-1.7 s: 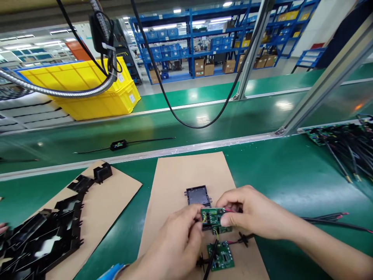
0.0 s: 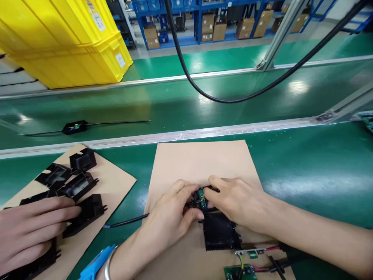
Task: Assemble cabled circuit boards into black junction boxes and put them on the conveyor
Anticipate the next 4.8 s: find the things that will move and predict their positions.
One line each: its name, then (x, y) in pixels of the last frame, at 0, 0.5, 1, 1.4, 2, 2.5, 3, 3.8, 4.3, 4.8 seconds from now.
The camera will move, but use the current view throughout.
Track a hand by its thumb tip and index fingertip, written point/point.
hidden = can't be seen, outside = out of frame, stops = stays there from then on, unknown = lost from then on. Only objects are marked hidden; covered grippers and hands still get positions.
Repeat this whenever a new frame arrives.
green circuit board with cables: (201, 198) (204, 198) (206, 199) (207, 201) (218, 204) (219, 197) (215, 197) (217, 195) (220, 202) (223, 205)
black junction box: (198, 202) (199, 201) (204, 201) (204, 202) (213, 202) (217, 198) (216, 197) (217, 196) (217, 199) (219, 201)
left hand: (198, 209)/(203, 187) (187, 203)/(194, 205) (183, 212)/(191, 213) (181, 204)/(189, 207) (196, 207)/(200, 202) (202, 212)/(219, 208) (197, 214)/(218, 206) (195, 216)/(212, 213) (193, 215)/(214, 208) (200, 216)/(219, 206)
right hand: (215, 197)/(212, 201) (211, 195)/(212, 200) (209, 196)/(211, 199) (206, 198)/(208, 195) (213, 195)/(220, 186) (225, 210)/(215, 188) (246, 197)/(238, 203) (234, 197)/(238, 206) (238, 195)/(230, 195) (236, 195)/(227, 196)

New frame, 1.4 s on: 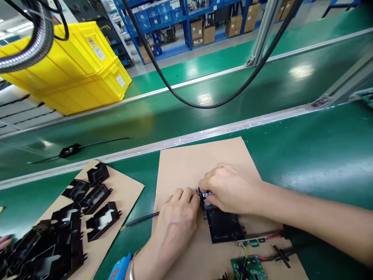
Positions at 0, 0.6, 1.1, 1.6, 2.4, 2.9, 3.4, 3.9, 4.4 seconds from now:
green circuit board with cables: (206, 198) (215, 198) (216, 193) (212, 193) (214, 191) (218, 197) (220, 199) (214, 200) (214, 204)
black junction box: (207, 201) (214, 199) (217, 194) (215, 194) (217, 193) (216, 195) (218, 197) (214, 199) (214, 204)
left hand: (185, 204)/(194, 207) (198, 205)/(202, 200) (205, 209)/(221, 204) (200, 211)/(219, 203) (200, 214)/(215, 210) (198, 213)/(217, 205) (203, 213)/(219, 201) (198, 204)/(203, 188) (196, 201)/(201, 190)
right hand: (208, 196)/(209, 193) (212, 192)/(218, 183) (226, 206)/(215, 186) (244, 191)/(237, 197) (233, 192)/(239, 200) (237, 190)/(230, 191) (235, 190)/(227, 192) (217, 188)/(216, 185) (205, 202)/(205, 188)

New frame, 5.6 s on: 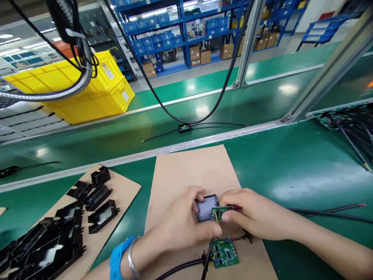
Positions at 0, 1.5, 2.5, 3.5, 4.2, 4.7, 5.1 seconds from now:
green circuit board with cables: (223, 212) (203, 214) (201, 213) (199, 209) (210, 211) stops
black junction box: (207, 208) (205, 218) (204, 217) (202, 215) (212, 212) stops
left hand: (213, 217)/(204, 190) (201, 229)/(203, 206) (197, 230)/(197, 208) (185, 216)/(190, 221) (200, 232)/(211, 218) (202, 227)/(211, 225) (199, 226)/(211, 223)
right hand: (225, 216)/(233, 220) (213, 209)/(210, 211) (208, 209)/(207, 214) (200, 216)/(198, 204) (223, 226)/(215, 200) (223, 222)/(212, 204) (230, 205)/(227, 213)

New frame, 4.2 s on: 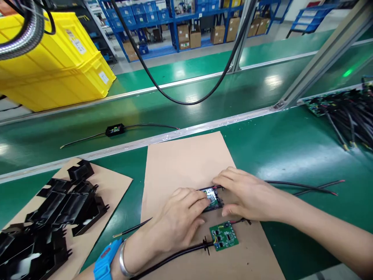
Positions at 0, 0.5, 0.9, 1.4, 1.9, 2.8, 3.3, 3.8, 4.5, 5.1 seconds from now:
green circuit board with cables: (210, 198) (211, 206) (215, 205) (219, 206) (212, 207) (204, 206) (201, 205) (207, 196) (164, 122) (164, 122)
black junction box: (211, 199) (213, 206) (215, 205) (220, 206) (213, 208) (204, 206) (201, 208) (207, 196) (164, 122) (164, 122)
left hand: (201, 220)/(211, 205) (202, 214)/(211, 211) (198, 214)/(210, 210) (197, 213)/(209, 209) (201, 218)/(214, 206) (188, 204)/(195, 183) (186, 202)/(189, 202) (184, 202)/(187, 202) (163, 140)/(164, 131) (90, 201)/(66, 181)
right hand: (223, 212)/(214, 187) (223, 208)/(211, 192) (230, 191)/(227, 199) (231, 192)/(229, 204) (230, 193)/(223, 198) (225, 192)/(217, 189) (202, 214)/(198, 207) (235, 192)/(230, 188) (225, 120)/(217, 114) unknown

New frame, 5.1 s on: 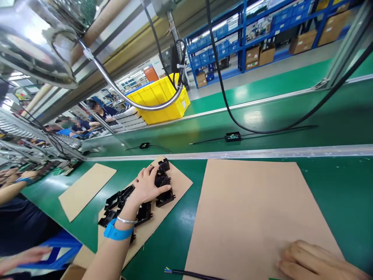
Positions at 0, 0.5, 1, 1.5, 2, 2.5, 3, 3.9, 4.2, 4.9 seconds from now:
green circuit board with cables: outside outside outside outside outside outside outside outside outside (273, 230)
black junction box: (161, 180) (159, 180) (138, 175) (139, 202) (127, 199) (133, 194) (234, 190) (268, 199) (262, 197) (262, 197)
black junction box: hidden hidden hidden (147, 183) (139, 189) hidden hidden (272, 223) stops
black junction box: hidden hidden hidden hidden (154, 192) (169, 179) (250, 231) (267, 253) stops
left hand: (168, 185)/(160, 167) (161, 187)/(159, 175) (146, 179)/(140, 176) (140, 211)/(140, 196) (131, 206)/(125, 193) (117, 199)/(122, 187) (242, 205)/(230, 182) (281, 220)/(275, 187) (267, 219)/(266, 197) (270, 231)/(267, 238)

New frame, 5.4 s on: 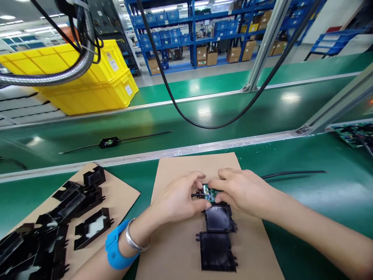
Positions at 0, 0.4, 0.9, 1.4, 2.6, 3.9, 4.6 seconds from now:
green circuit board with cables: (210, 193) (205, 195) (207, 198) (206, 199) (213, 205) (212, 195) (213, 196)
black junction box: (209, 194) (203, 196) (206, 199) (208, 200) (213, 204) (213, 196) (213, 197)
left hand: (211, 205)/(208, 180) (205, 206)/(210, 188) (194, 200)/(195, 203) (198, 196)/(201, 199) (190, 198)/(197, 200) (201, 212)/(216, 207) (203, 216)/(213, 213)
right hand: (222, 194)/(214, 190) (216, 194)/(214, 193) (217, 196)/(215, 198) (213, 196)/(210, 196) (201, 202)/(202, 191) (231, 193)/(230, 204) (231, 199)/(228, 204)

